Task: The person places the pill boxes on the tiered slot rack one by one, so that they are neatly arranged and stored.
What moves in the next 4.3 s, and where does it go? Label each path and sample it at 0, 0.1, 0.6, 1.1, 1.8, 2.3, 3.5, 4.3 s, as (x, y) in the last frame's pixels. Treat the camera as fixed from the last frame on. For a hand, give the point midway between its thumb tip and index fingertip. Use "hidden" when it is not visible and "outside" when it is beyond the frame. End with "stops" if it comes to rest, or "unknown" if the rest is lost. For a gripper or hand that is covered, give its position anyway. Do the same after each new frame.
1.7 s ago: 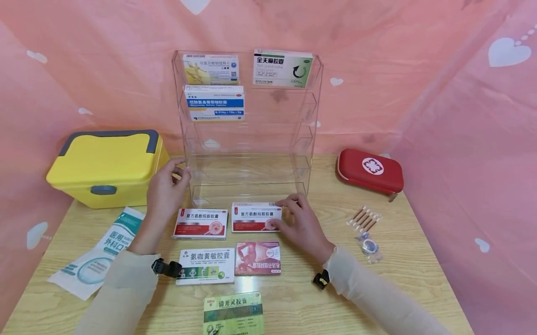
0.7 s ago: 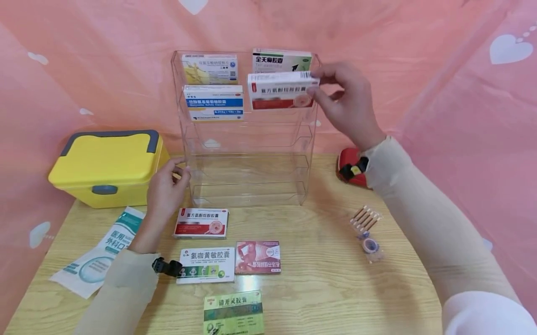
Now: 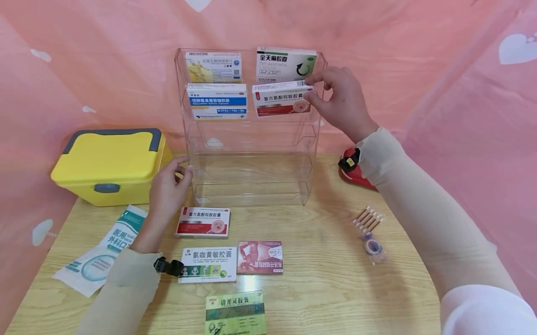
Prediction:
pink pill box: (260, 258) (260, 258) (260, 258) (260, 258) (260, 257) (261, 244) (246, 150) (221, 133)
right hand: (314, 89) (315, 90) (318, 130) (295, 247) (282, 251) (283, 239) (276, 146) (244, 127)

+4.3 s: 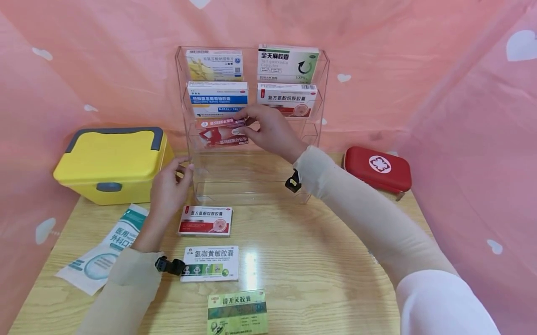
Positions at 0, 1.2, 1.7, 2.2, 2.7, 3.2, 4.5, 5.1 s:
lime green pill box: (237, 313) (237, 313) (238, 311) (237, 307) (244, 277) (283, 127) (285, 131) (285, 131)
right hand: (245, 125) (273, 301) (270, 300) (271, 298) (281, 267) (317, 124) (294, 175) (241, 255)

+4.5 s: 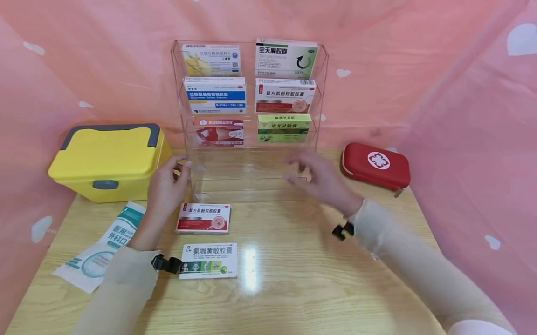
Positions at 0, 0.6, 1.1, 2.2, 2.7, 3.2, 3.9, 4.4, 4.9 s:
white pill box with green picture strip: (209, 261) (208, 261) (211, 251) (220, 152) (221, 159) stops
right hand: (292, 172) (239, 253) (242, 245) (252, 151) (250, 155) (245, 202) (233, 226) (234, 218) (238, 218)

